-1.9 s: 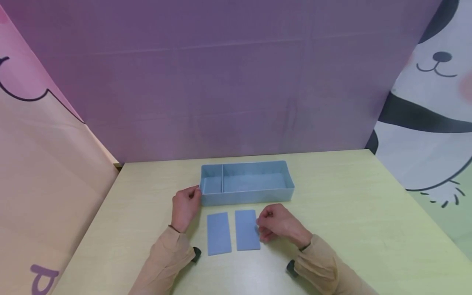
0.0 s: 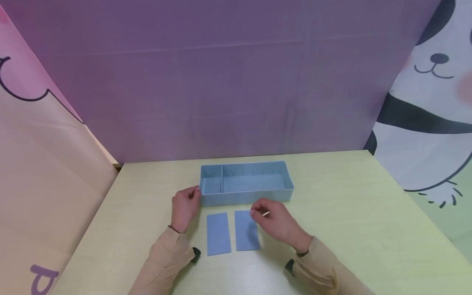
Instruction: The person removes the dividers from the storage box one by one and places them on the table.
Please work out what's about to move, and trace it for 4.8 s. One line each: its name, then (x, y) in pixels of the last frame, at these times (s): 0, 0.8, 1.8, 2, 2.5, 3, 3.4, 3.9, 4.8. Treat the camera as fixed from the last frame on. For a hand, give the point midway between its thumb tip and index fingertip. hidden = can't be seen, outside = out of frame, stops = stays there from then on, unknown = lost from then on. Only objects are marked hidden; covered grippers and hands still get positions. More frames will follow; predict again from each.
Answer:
right hand: (252, 212) (252, 203) (244, 192) (242, 191) (238, 185) (233, 183) (232, 182) (230, 181) (225, 179)

